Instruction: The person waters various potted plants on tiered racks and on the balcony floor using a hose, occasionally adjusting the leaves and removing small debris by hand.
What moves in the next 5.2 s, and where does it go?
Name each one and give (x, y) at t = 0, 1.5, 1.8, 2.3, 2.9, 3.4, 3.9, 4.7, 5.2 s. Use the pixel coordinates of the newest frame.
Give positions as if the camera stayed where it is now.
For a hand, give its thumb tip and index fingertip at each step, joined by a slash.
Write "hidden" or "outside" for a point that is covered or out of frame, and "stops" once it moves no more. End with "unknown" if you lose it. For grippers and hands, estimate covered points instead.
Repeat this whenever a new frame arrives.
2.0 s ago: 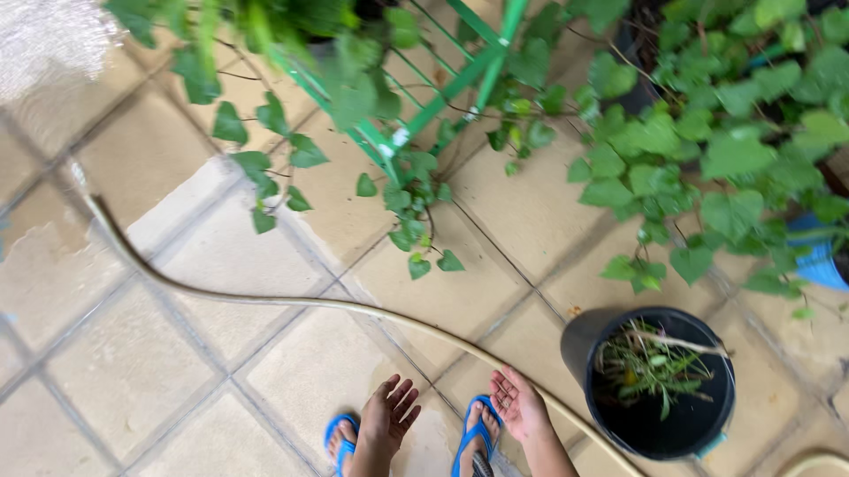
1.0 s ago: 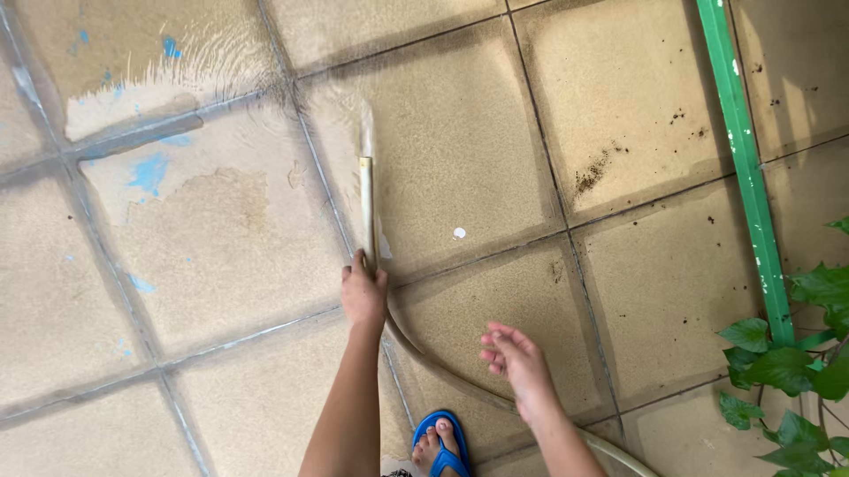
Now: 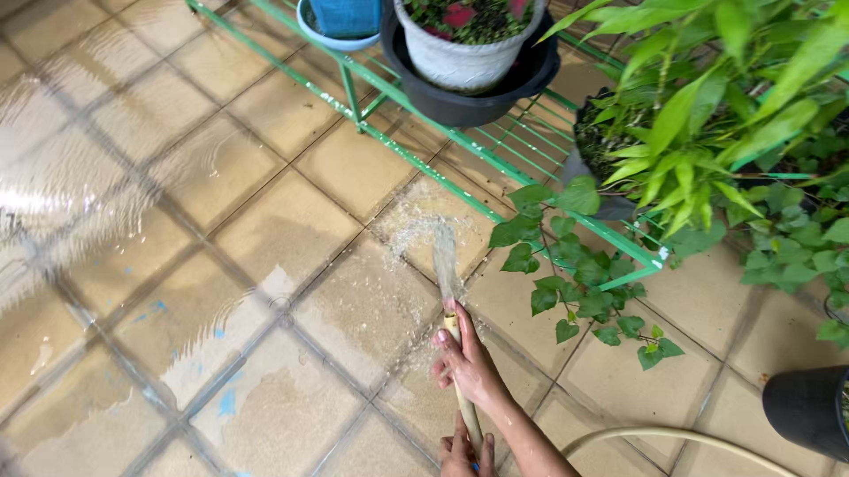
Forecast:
beige garden hose: (466, 401) (759, 263) (809, 208) (728, 200) outside (775, 296) (807, 176) outside outside
left hand: (487, 438)/(458, 407) (628, 160)/(633, 166) (669, 111)/(676, 116) outside outside outside outside outside outside
right hand: (440, 331)/(451, 297) (742, 175)/(705, 171) (811, 163)/(752, 153) (742, 159)/(688, 155) outside (778, 225)/(743, 218) outside/(816, 120) outside outside

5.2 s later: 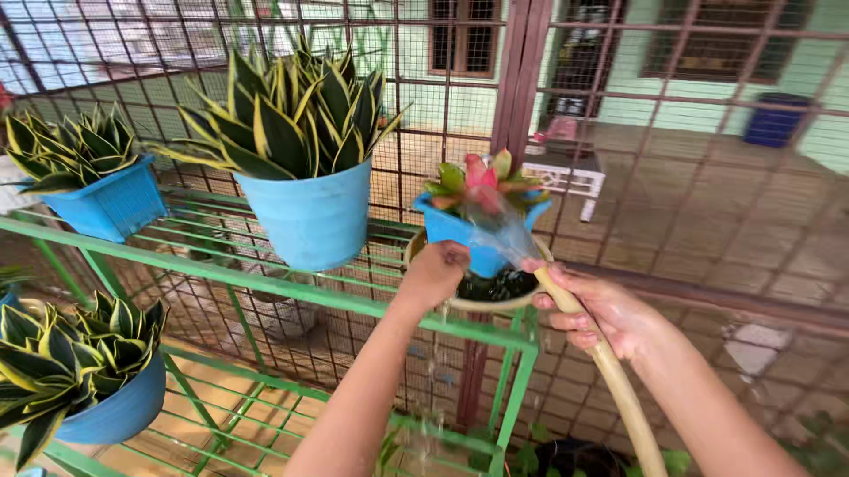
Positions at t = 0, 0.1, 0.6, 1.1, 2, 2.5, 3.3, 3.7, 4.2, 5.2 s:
beige garden hose: (613, 374) (614, 335) (612, 291) (616, 270) (615, 283) (626, 284) (639, 280) (629, 275) (587, 263) (578, 269)
left hand: (465, 257)/(465, 254) (463, 240)/(460, 234) (453, 223)/(443, 223) (475, 216)/(443, 214) (462, 215)/(453, 211) (518, 189)/(506, 183) (491, 214)/(487, 204) (520, 214)/(513, 206) (407, 162)/(407, 174) (421, 105)/(428, 124)
right hand: (554, 268)/(527, 265) (560, 249)/(537, 243) (548, 217)/(522, 216) (542, 210)/(524, 212) (550, 217)/(531, 217) (568, 206)/(547, 208) (574, 212)/(551, 210) (574, 221)/(547, 219) (546, 211)/(520, 211) (547, 218)/(523, 215)

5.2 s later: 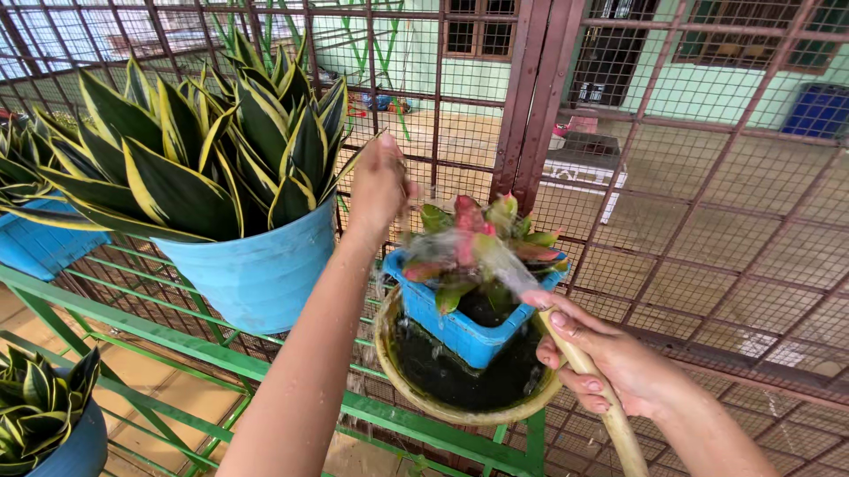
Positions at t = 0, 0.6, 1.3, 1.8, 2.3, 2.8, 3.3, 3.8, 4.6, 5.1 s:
beige garden hose: (600, 394) (636, 400) (638, 452) (623, 476) (600, 461) (606, 465) (625, 467) outside outside outside
square blue pot with pink bromeliad: (474, 291) (474, 291) (470, 291) (457, 283) (457, 279) (456, 291) (455, 283) stops
dead brown leaf: hidden hidden hidden hidden hidden hidden (535, 240) (460, 321) outside outside
left hand: (390, 134)/(403, 156) (513, 236)/(469, 236) (525, 214)/(519, 215) (527, 240)/(504, 223) (527, 229)/(510, 220) (550, 272)/(533, 248) (552, 190)/(531, 201) (415, 223)/(439, 248) outside outside
right hand: (557, 311)/(524, 294) (568, 303)/(535, 296) (599, 357)/(564, 341) (576, 399)/(546, 391) (560, 394)/(533, 383) (566, 394)/(537, 383) (581, 392)/(547, 378) (600, 391)/(553, 367) outside outside

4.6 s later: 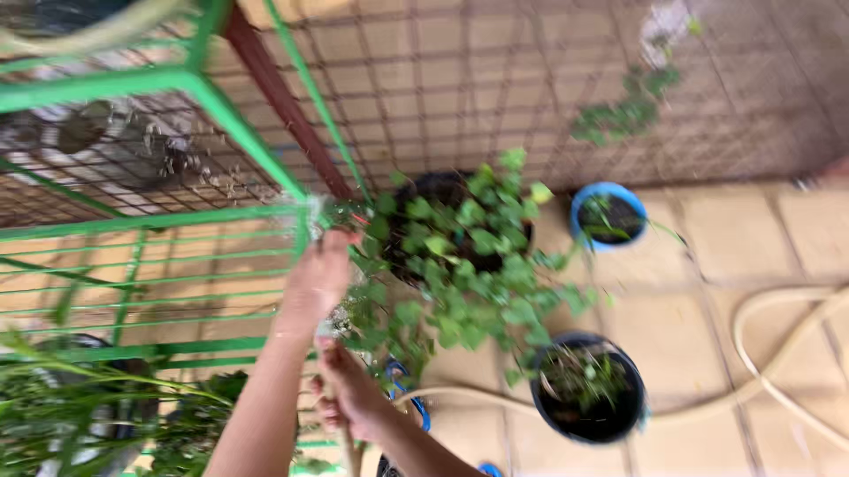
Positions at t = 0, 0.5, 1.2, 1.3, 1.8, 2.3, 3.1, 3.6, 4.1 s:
beige garden hose: (348, 437) (645, 417) outside outside outside outside outside outside outside
dead brown leaf: (474, 270) (616, 369) hidden hidden hidden hidden hidden hidden hidden
left hand: (335, 254)/(344, 239) (641, 390)/(616, 376) (276, 451)/(284, 438) outside outside outside outside outside/(68, 469) outside
right hand: (328, 351)/(314, 346) (399, 441)/(382, 437) outside outside outside outside outside outside (17, 476)/(28, 476)

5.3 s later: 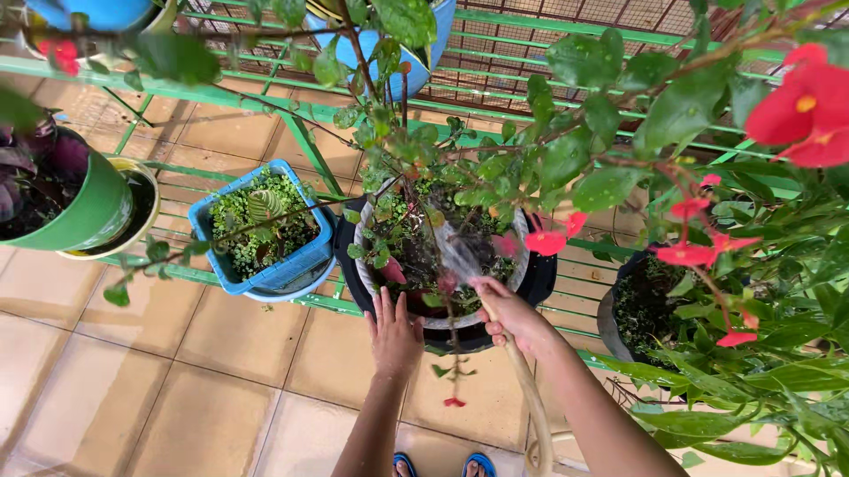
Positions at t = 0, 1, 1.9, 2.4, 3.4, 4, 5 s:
beige garden hose: (525, 380) (365, 422) (225, 352) (249, 328) (216, 295) (206, 306) (216, 112)
left hand: (419, 319)/(398, 293) (352, 290)/(362, 285) (251, 252)/(267, 250) (259, 247)/(267, 243) (289, 214)/(308, 192) (256, 235)/(272, 216) outside
right hand: (478, 288)/(470, 286) (344, 380)/(334, 375) (237, 288)/(243, 283) (252, 268)/(256, 270) (231, 253)/(241, 257) (217, 266)/(231, 269) outside/(272, 6)

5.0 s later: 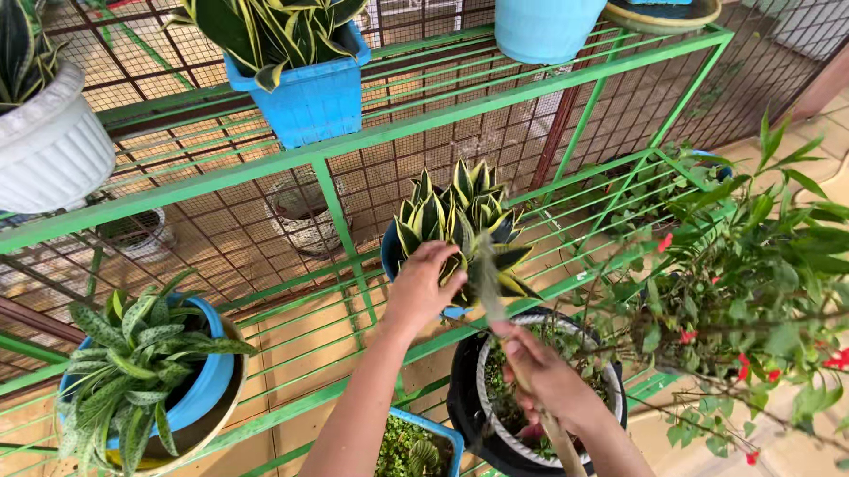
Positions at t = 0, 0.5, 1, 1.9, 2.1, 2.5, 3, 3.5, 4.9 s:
beige garden hose: (547, 417) (550, 368) (484, 375) (512, 335) (488, 311) (502, 335) (689, 404) outside (753, 8)
left hand: (459, 271)/(452, 246) (447, 255)/(449, 241) (410, 268)/(414, 257) (421, 247)/(424, 245) (422, 240)/(427, 242) (461, 248)/(466, 228) (624, 252)/(623, 219) (636, 151)/(586, 148) outside
right hand: (510, 344)/(494, 327) (502, 283)/(492, 273) (472, 314)/(456, 311) (491, 296)/(490, 288) (496, 285)/(491, 279) (502, 321)/(489, 311) (683, 368)/(632, 331) outside outside

